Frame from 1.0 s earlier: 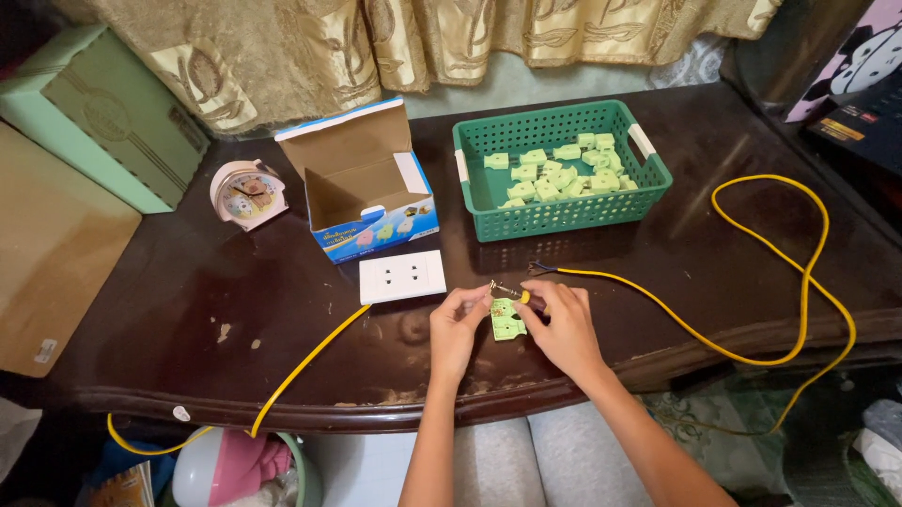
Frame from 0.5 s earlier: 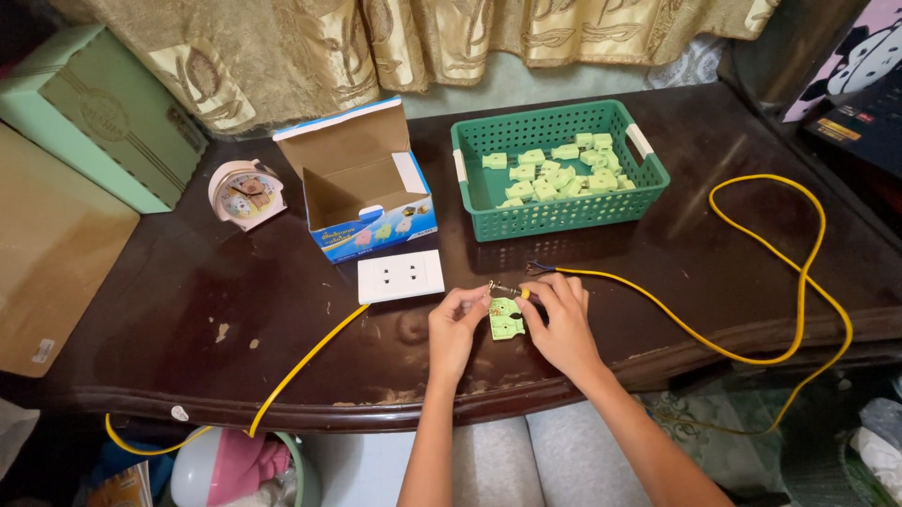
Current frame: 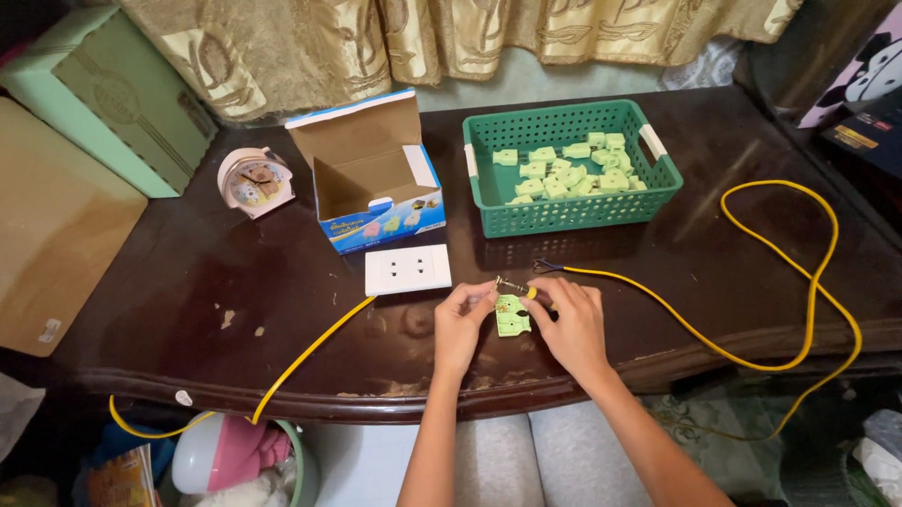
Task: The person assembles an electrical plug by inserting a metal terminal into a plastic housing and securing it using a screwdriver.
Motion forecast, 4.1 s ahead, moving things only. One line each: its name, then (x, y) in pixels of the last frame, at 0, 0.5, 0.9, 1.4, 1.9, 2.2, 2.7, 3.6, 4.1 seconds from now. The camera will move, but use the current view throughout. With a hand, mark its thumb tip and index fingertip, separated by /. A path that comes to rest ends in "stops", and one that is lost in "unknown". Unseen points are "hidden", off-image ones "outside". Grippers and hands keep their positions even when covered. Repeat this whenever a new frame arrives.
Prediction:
metal plug terminal pin: (498, 283) (499, 285) (499, 283) (498, 284) (496, 283) (495, 283) (497, 284) (473, 302) hidden
left hand: (497, 295)/(495, 282) (498, 295)/(496, 282) (497, 295)/(495, 281) (495, 295)/(494, 282) (494, 297)/(492, 283) (494, 297)/(492, 283) (495, 297)/(493, 282) (463, 312)/(466, 307) (489, 313)/(481, 312)

